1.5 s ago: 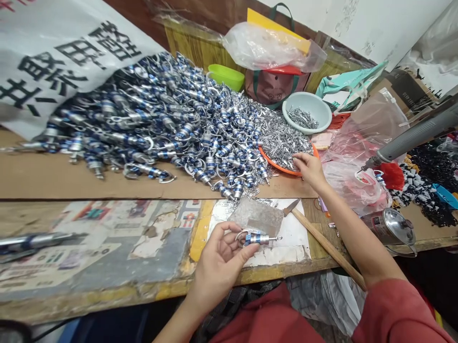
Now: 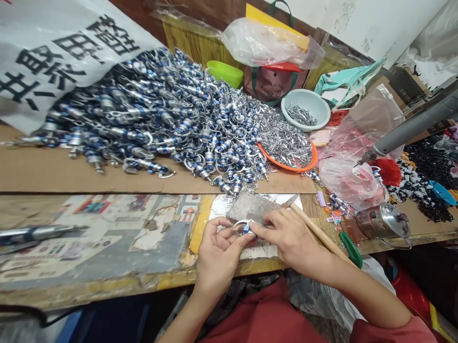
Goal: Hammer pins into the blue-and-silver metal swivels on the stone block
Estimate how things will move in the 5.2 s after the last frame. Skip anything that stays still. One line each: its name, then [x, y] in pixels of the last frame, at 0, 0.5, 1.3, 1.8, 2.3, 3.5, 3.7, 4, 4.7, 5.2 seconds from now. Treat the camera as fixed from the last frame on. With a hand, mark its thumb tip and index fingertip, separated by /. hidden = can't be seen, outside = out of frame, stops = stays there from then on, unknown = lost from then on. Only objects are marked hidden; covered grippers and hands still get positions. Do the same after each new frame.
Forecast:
blue-and-silver metal swivel: [247, 228] [251, 230] [249, 231] [246, 229] [253, 230] [256, 233] [256, 234] [255, 233] [246, 237] [248, 240]
left hand: [254, 231]/[229, 226] [253, 231]/[229, 226] [253, 231]/[229, 227] [254, 232]/[229, 227] [254, 230]/[230, 226] [250, 239]/[252, 231] [249, 239]/[250, 239] [248, 235]/[245, 220] [242, 237]/[245, 234] [243, 239]/[244, 226]
right hand: [270, 232]/[250, 227] [259, 223]/[251, 224] [253, 221]/[250, 225] [250, 224]/[243, 219] [308, 225]/[307, 215] [294, 194]/[286, 191] [274, 174]/[270, 177] [272, 186]/[266, 185] [259, 255]/[245, 250] [256, 249]/[246, 245]

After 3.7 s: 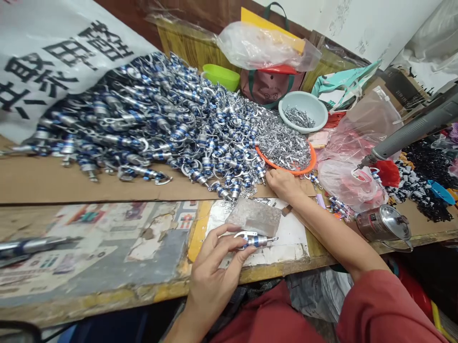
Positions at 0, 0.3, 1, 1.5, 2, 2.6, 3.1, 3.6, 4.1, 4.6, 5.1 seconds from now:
blue-and-silver metal swivel: [255, 240] [254, 239] [245, 245] [246, 247] [250, 240] [251, 236] [247, 237] [248, 237] [251, 236] stops
wooden-handled hammer: [309, 232] [309, 232] [309, 232] [309, 232] [309, 232] [309, 232] [309, 232] [309, 232] [314, 231] [299, 233] [297, 240]
left hand: [248, 245]/[249, 245] [247, 241]/[244, 226] [240, 244]/[244, 242] [242, 246]/[243, 233] [251, 236]/[236, 214] [250, 237]/[234, 213] [251, 238]/[234, 213] stops
right hand: [273, 177]/[268, 180] [271, 190]/[264, 189] [258, 263]/[244, 258] [255, 256]/[244, 253] [264, 179]/[263, 172] [280, 185]/[271, 182] [251, 226]/[243, 230] [253, 231]/[248, 232] [301, 224]/[303, 209] [297, 241]/[280, 223] [296, 244]/[273, 226]

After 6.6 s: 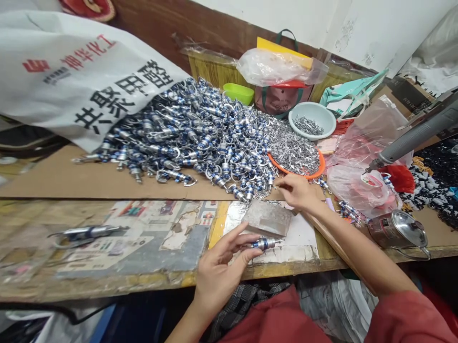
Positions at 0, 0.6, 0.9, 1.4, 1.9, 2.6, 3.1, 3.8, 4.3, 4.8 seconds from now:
blue-and-silver metal swivel: [262, 244] [262, 242] [261, 242] [259, 241] [264, 234] [258, 231] [262, 232] [259, 233] [79, 257] [79, 257]
blue-and-silver metal swivel: [172, 176] [172, 176] [172, 176] [172, 176] [172, 176] [172, 176] [172, 176] [172, 176] [172, 176] [214, 198]
wooden-handled hammer: [326, 238] [326, 238] [326, 238] [326, 238] [326, 238] [326, 238] [324, 229] [309, 233] [314, 224] [322, 228]
left hand: [255, 245]/[247, 222] [255, 246]/[260, 241] [254, 241]/[259, 244] [263, 246]/[253, 220] [268, 238]/[252, 214] [267, 237]/[249, 211] [266, 236]/[249, 211] [259, 235]/[241, 209] unknown
right hand: [279, 192]/[274, 191] [266, 253]/[262, 241] [275, 261]/[261, 257] [272, 243]/[266, 242] [284, 185]/[278, 186] [268, 234]/[263, 237] [317, 228]/[315, 221] [312, 239]/[302, 218] [313, 222]/[311, 211] [298, 155]/[301, 151]

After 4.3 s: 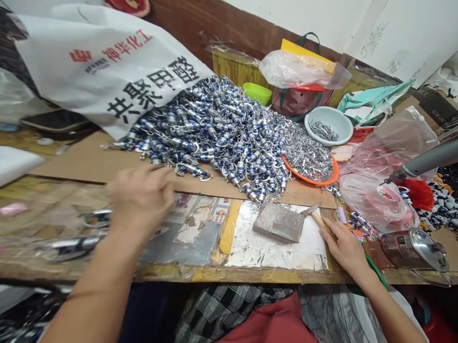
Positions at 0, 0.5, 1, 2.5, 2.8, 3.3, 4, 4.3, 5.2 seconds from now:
blue-and-silver metal swivel: [188, 169] [228, 196] [279, 229] [280, 237] [278, 238] [279, 246] [280, 244] [281, 247] [284, 252]
wooden-handled hammer: [329, 234] [341, 241] stops
right hand: [323, 231]/[322, 219] [312, 160]/[314, 156] [309, 164]/[307, 165] [284, 249]/[278, 233] [289, 256]/[279, 252] [281, 252]/[277, 247] [306, 197]/[301, 197] [302, 213]/[293, 213] [282, 238]/[274, 243]

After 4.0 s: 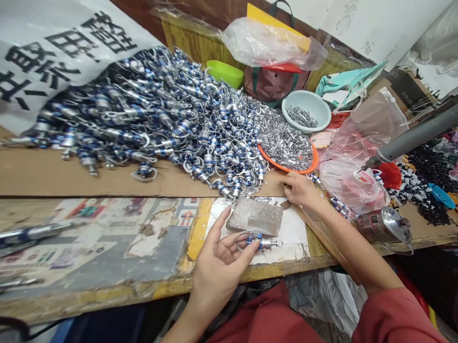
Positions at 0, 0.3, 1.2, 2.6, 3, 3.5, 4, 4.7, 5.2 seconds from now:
blue-and-silver metal swivel: [258, 241] [258, 244] [260, 250] [254, 241] [257, 236] [257, 235] [257, 235] [259, 234] [262, 232]
wooden-handled hammer: [319, 234] [319, 234] [319, 234] [319, 234] [318, 232] [309, 238] [308, 241] [326, 232] [326, 232]
left hand: [257, 240]/[228, 209] [257, 240]/[235, 209] [262, 251]/[236, 211] [258, 244]/[237, 209] [258, 238]/[236, 202] [259, 238]/[237, 202] [262, 236]/[239, 202] [255, 234]/[254, 233] [257, 229]/[258, 227]
right hand: [287, 187]/[282, 188] [279, 206]/[270, 207] [258, 235]/[250, 241] [264, 237]/[259, 240] [296, 221]/[285, 211] [300, 237]/[284, 218] [298, 241]/[274, 224] [298, 179]/[295, 172] [280, 155]/[280, 154]

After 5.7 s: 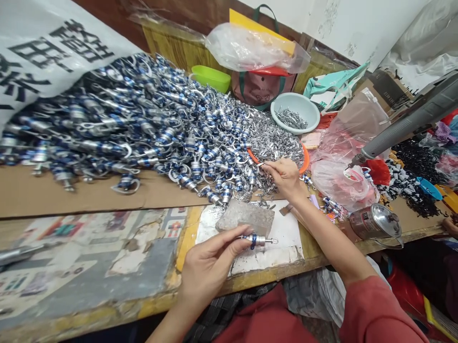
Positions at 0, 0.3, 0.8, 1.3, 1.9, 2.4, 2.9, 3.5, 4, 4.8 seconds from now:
blue-and-silver metal swivel: [253, 240] [255, 241] [247, 254] [254, 251] [252, 243] stops
wooden-handled hammer: [313, 232] [313, 232] [313, 232] [313, 232] [313, 232] [313, 232] [313, 232] [313, 232] [312, 231] [302, 247]
left hand: [247, 237]/[248, 226] [248, 243]/[239, 215] [245, 251]/[250, 239] [249, 248]/[253, 249] [250, 244]/[237, 218] [250, 241]/[228, 214] [250, 241]/[230, 214] stops
right hand: [264, 167]/[262, 168] [262, 223]/[250, 223] [264, 250]/[248, 245] [271, 265]/[258, 262] [283, 216]/[273, 211] [284, 208]/[272, 207] [258, 229]/[251, 233] [241, 237]/[248, 235] [302, 225]/[303, 214] [302, 251]/[286, 231]

